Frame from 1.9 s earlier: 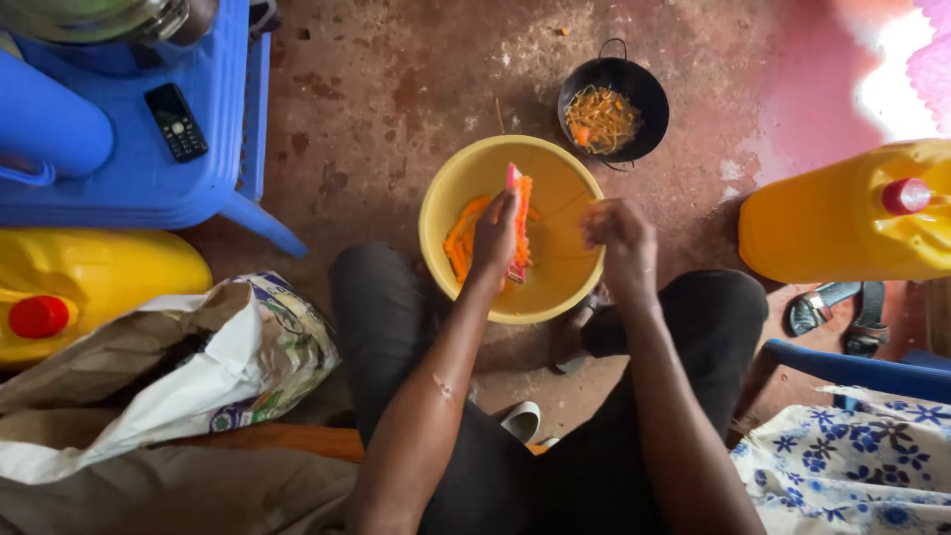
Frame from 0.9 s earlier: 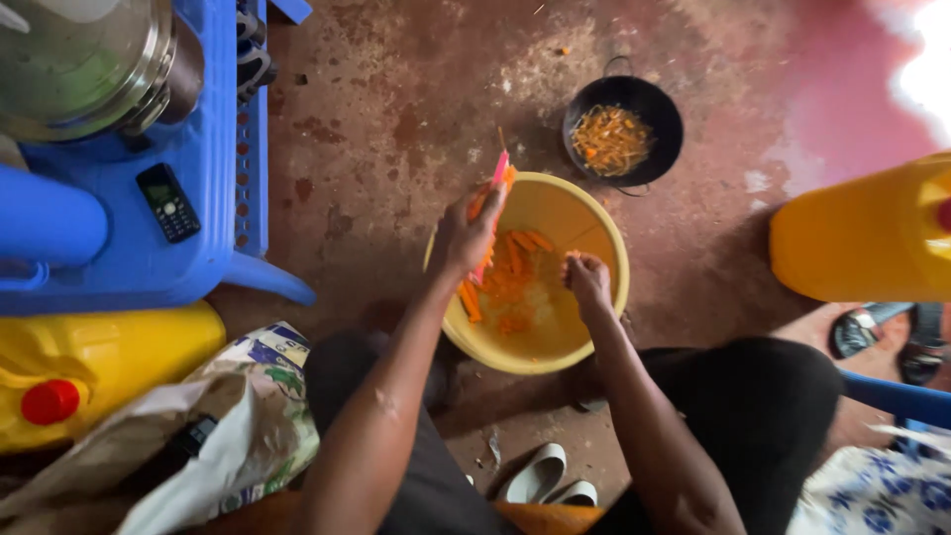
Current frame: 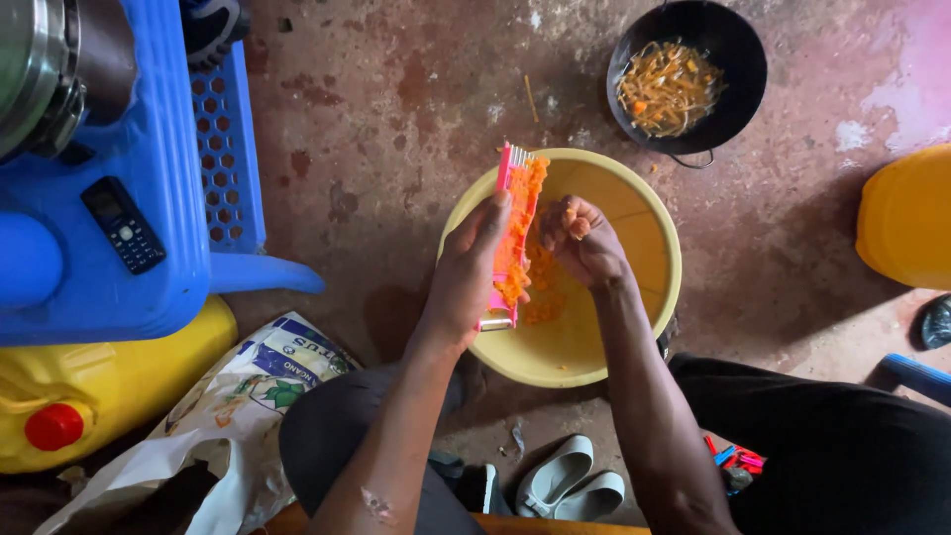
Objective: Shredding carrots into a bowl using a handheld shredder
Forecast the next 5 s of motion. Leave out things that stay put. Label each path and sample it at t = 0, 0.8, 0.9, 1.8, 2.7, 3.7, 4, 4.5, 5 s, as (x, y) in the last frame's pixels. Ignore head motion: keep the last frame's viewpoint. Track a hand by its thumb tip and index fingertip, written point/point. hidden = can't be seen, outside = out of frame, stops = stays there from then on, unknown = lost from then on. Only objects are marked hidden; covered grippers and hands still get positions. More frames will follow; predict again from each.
pink handheld shredder: (514, 238) (516, 236) (518, 235) (546, 254) (532, 248) (545, 308) (568, 329) (566, 295) (575, 293)
small carrot stub: (578, 226) (559, 193) (555, 195) hidden hidden hidden hidden hidden hidden
long peeled carrot: hidden hidden hidden hidden (545, 271) (604, 338) (594, 345) (589, 297) (587, 288)
left hand: (504, 192)/(528, 203) (507, 189)/(536, 210) (507, 192)/(536, 214) (565, 252)/(557, 264) (531, 219)/(540, 227) (533, 274)/(541, 252) (567, 305)/(568, 271) (576, 275)/(575, 246) (584, 278)/(584, 253)
right hand: (577, 222)/(565, 222) (565, 202)/(556, 201) (552, 198)/(544, 196) (529, 318)/(533, 310) (538, 280)/(539, 276) (616, 353)/(632, 319) (573, 352)/(585, 322) (581, 305)/(590, 294) (574, 304)/(586, 296)

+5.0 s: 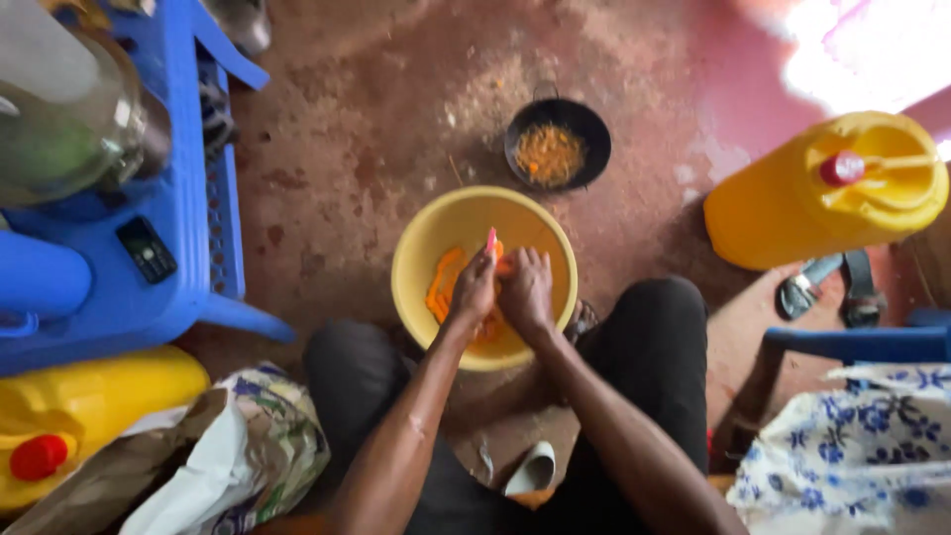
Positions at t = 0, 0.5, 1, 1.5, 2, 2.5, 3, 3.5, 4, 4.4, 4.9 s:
right hand: (499, 283)/(504, 271) (497, 284)/(504, 272) (482, 296)/(495, 286) (487, 302)/(494, 288) (487, 290)/(492, 281) (498, 248)/(505, 245) (507, 261)/(505, 243) (508, 256)/(511, 248) (499, 268)/(508, 253) (500, 274)/(501, 271) (504, 267)/(508, 261)

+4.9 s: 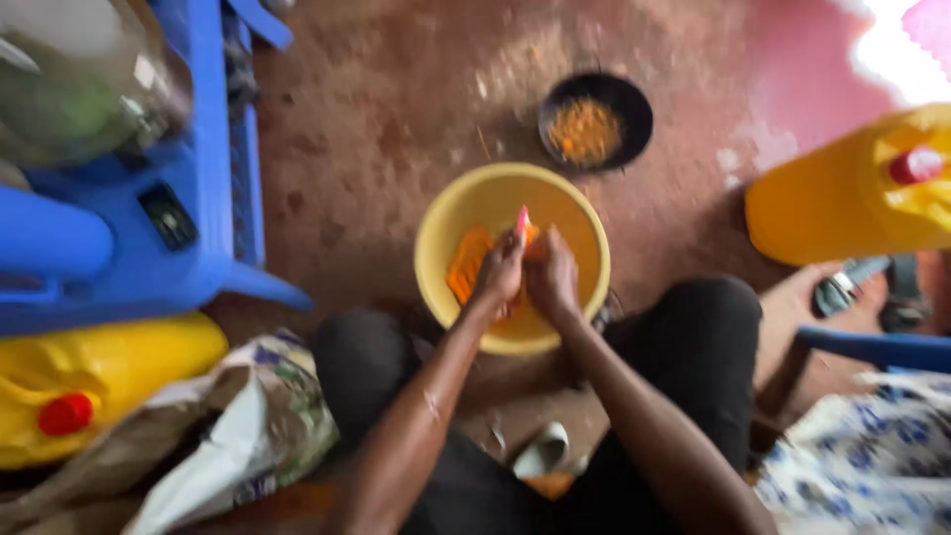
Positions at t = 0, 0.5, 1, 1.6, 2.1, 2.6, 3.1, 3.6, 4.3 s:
left hand: (521, 230)/(525, 228) (524, 231)/(525, 229) (548, 224)/(541, 235) (511, 224)/(516, 214) (523, 222)/(523, 208) (514, 222)/(513, 206) (513, 228)/(518, 227) (518, 222)/(515, 214) (528, 236)/(530, 225)
right hand: (534, 260)/(538, 253) (530, 262)/(534, 251) (559, 223)/(542, 240) (531, 261)/(535, 245) (540, 243)/(542, 239) (529, 252)/(519, 252) (525, 265)/(521, 270) (525, 265)/(527, 273) (538, 250)/(543, 255)

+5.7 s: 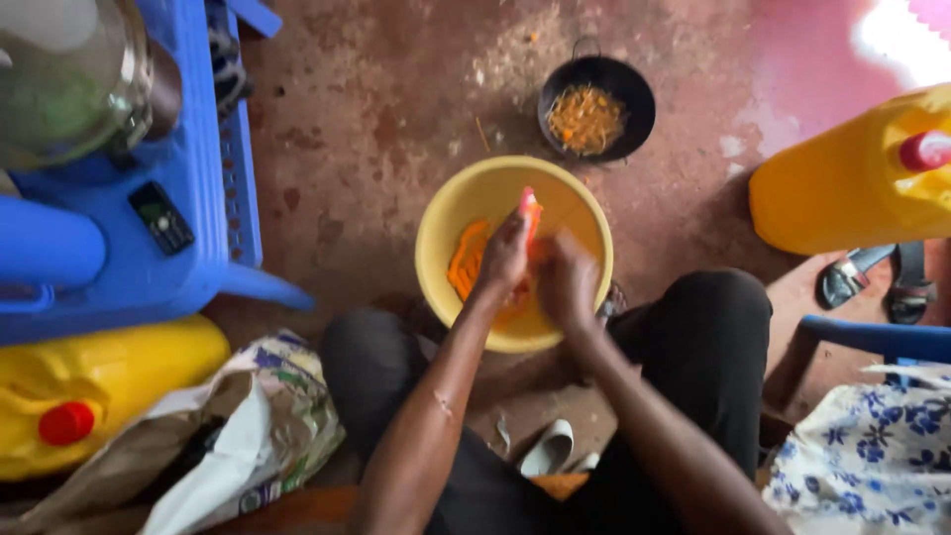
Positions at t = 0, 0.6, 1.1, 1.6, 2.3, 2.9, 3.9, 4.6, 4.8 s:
pink handheld shredder: (529, 235) (528, 235) (540, 227) (525, 229) (534, 230) (535, 258) (541, 239) stops
long peeled carrot: (539, 250) (544, 233) (554, 221) (537, 233) (547, 231) (560, 227) (546, 263) (549, 254) (558, 235)
left hand: (527, 210)/(534, 198) (531, 211)/(536, 201) (538, 213)/(539, 204) (526, 205)/(531, 197) (535, 211)/(539, 202) (542, 220)/(560, 223) (543, 211)/(546, 199) stops
right hand: (539, 255)/(537, 261) (544, 240)/(541, 233) (550, 222)/(552, 224) (533, 237)/(536, 240) (542, 232)/(547, 234) (555, 229)/(565, 220) (541, 272)/(545, 266) (557, 258)/(557, 256) (556, 246)/(560, 241)

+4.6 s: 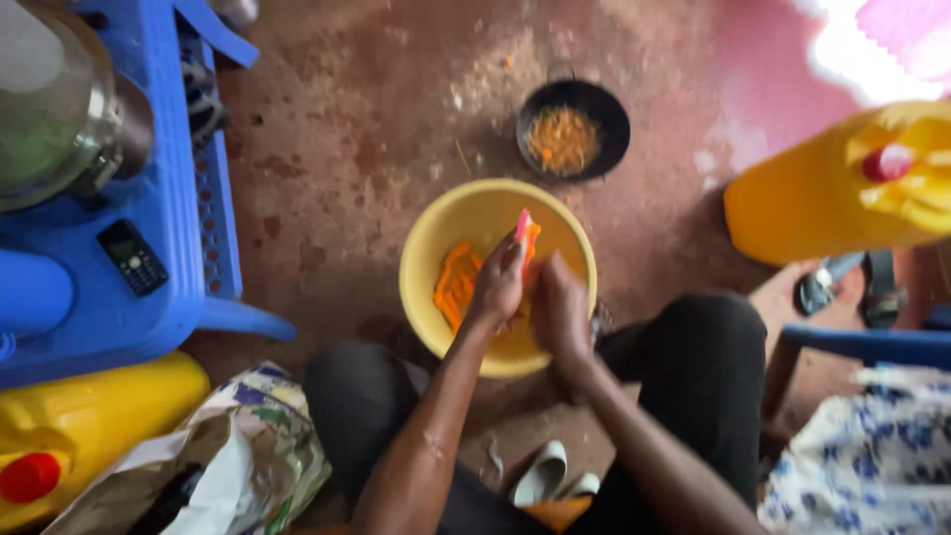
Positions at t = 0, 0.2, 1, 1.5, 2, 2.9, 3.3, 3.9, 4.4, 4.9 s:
long peeled carrot: (535, 273) (543, 254) hidden hidden hidden hidden hidden hidden (524, 269) (524, 267)
left hand: (526, 238)/(530, 221) (530, 237)/(534, 222) (516, 247)/(518, 243) (515, 244)/(513, 241) (520, 242)/(528, 237) (526, 244)/(528, 244) (532, 239)/(534, 239) (524, 243)/(530, 240) (521, 239)/(524, 233) (511, 236)/(516, 229)
right hand: (543, 277)/(543, 276) (542, 265)/(545, 260) (524, 285)/(526, 288) (509, 296)/(519, 297) (510, 288)/(515, 296) (538, 270)/(536, 282) (540, 259)/(541, 261) (526, 287)/(527, 289) (522, 275)/(525, 263) (512, 280)/(528, 257)

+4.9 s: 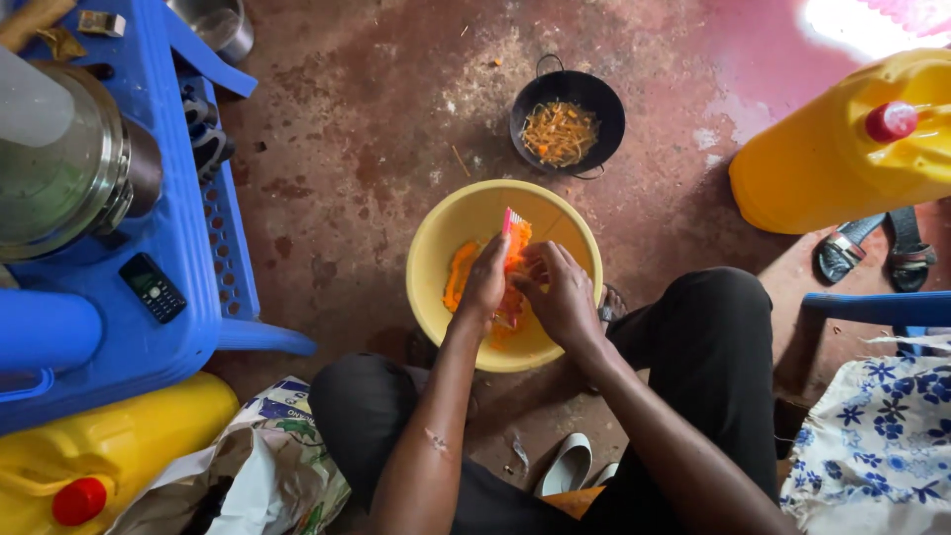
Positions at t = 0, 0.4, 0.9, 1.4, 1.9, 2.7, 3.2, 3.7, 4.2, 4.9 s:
pink handheld shredder: (513, 267) (515, 265) (514, 270) (514, 269) (521, 271) (521, 261) (520, 261) (527, 256) (528, 251) (527, 260)
left hand: (506, 238)/(513, 230) (513, 232)/(518, 223) (514, 239)/(517, 230) (512, 238)/(516, 234) (519, 234)/(522, 230) (517, 229)/(525, 227) (518, 238)/(524, 235) stops
right hand: (511, 281)/(524, 257) (519, 277)/(527, 273) (524, 271)/(525, 265) (527, 267)/(521, 271) (527, 273)/(533, 266) (531, 271)/(532, 280) (523, 284)/(523, 286) (538, 273)/(536, 281) (537, 265)/(540, 266) (538, 264)/(539, 275)

